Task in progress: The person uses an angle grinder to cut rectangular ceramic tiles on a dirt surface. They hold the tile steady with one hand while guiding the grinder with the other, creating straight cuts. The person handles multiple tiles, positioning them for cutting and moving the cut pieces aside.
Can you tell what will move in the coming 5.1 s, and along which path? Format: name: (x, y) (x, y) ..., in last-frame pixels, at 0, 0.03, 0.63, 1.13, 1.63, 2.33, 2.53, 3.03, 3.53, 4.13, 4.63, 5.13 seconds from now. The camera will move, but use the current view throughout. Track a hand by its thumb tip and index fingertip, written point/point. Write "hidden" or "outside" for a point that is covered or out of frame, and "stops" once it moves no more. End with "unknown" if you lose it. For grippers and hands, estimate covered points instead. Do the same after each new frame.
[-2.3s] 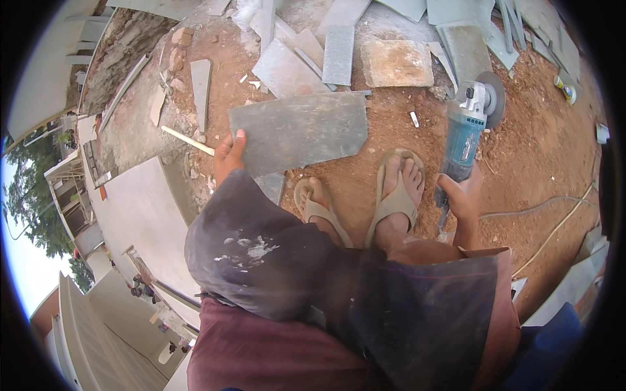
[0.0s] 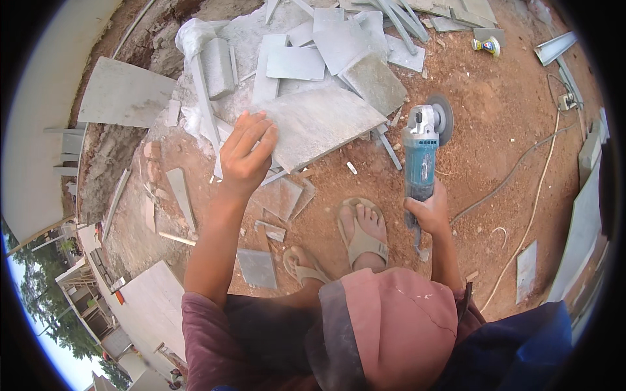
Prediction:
blue angle grinder: (422, 159) (421, 159) (406, 153) (383, 147) (323, 118) (327, 113) (327, 113) (326, 113) (328, 115) (331, 119) (334, 123) (336, 127)
grey rectangular ceramic tile: (313, 125) (313, 126) (320, 135) (326, 122) (337, 109) stops
left hand: (266, 138)/(271, 132) (265, 144)/(271, 137) (275, 173)/(260, 157) (291, 141)/(281, 137) (320, 149)/(296, 117) (326, 156)/(303, 117) stops
right hand: (406, 201)/(413, 184) (406, 201)/(413, 184) (396, 197)/(403, 176) (379, 193)/(385, 171) (334, 162)/(351, 143) (336, 156)/(352, 136) (336, 156)/(352, 136) (335, 155)/(352, 136) (336, 156)/(352, 136) (339, 163)/(356, 143) (344, 166)/(359, 146) (346, 170)/(360, 152)

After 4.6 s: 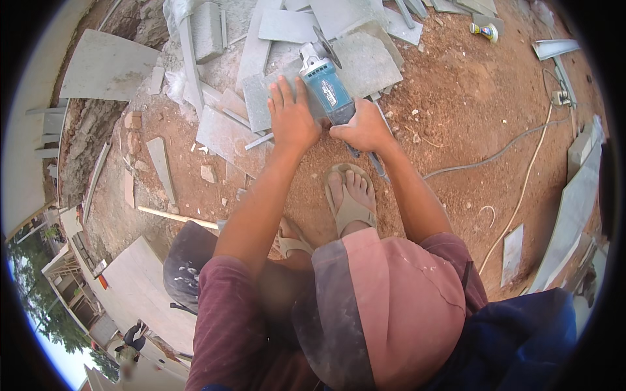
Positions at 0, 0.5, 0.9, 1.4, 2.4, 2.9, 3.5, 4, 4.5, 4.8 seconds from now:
blue angle grinder: (326, 87) (328, 91) (330, 94) (335, 101) (345, 120) (351, 128) (354, 134) (357, 136) (351, 127) (348, 122)
right hand: (335, 131)/(350, 112) (336, 135)/(350, 118) (338, 140)/(352, 123) (342, 147)/(357, 130) (352, 165)/(366, 147) (356, 173)/(369, 152) (359, 179)/(371, 159) (362, 181)/(369, 157) (356, 171)/(367, 150) (354, 165)/(365, 146)

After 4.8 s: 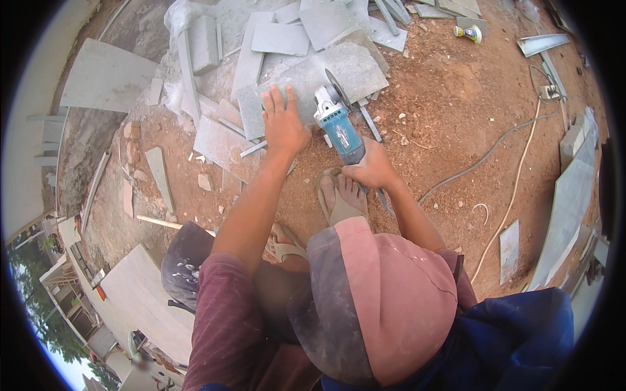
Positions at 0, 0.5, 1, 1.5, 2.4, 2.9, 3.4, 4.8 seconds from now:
blue angle grinder: (338, 128) (333, 120) (326, 108) (322, 101) (313, 88) (307, 77) (304, 72) (309, 79)
right hand: (345, 169)/(356, 151) (340, 159)/(349, 142) (333, 147)/(343, 130) (330, 141)/(340, 124) (320, 128)/(335, 117) (318, 119)/(330, 115) (312, 111)/(326, 109) (320, 123)/(332, 121)

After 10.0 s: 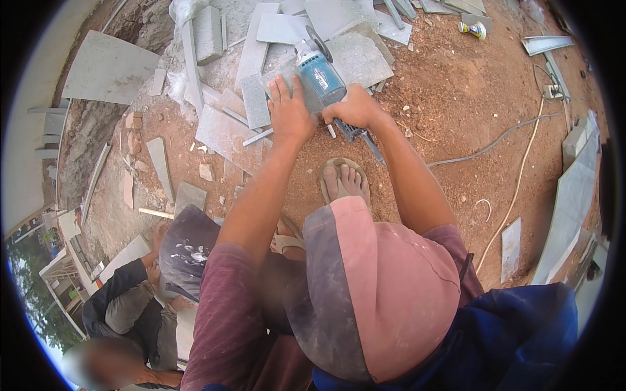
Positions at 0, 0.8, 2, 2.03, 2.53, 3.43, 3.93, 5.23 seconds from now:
blue angle grinder: (320, 75) (320, 76) (322, 78) (322, 78) (323, 79) (325, 80) (326, 82) (330, 88)
right hand: (330, 120)/(337, 113) (328, 117)/(340, 115) (331, 120)/(339, 116) (331, 121)/(338, 116) (332, 121)/(342, 118) (333, 124)/(344, 120) (335, 125)/(345, 122) (338, 132)/(344, 127)

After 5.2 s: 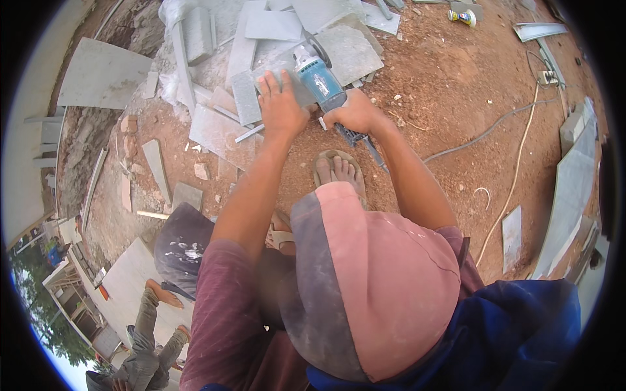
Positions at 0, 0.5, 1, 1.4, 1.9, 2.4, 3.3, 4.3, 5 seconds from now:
blue angle grinder: (319, 80) (320, 81) (321, 82) (322, 84) (324, 87) (325, 90) (329, 95) (334, 102) (368, 113)
right hand: (329, 123)/(335, 119) (329, 124)/(337, 119) (331, 126)/(338, 122) (332, 127)/(341, 124) (333, 130)/(341, 126) (334, 133)/(340, 125) (339, 135)/(344, 129) (343, 145)/(348, 139) (367, 156)/(372, 141)

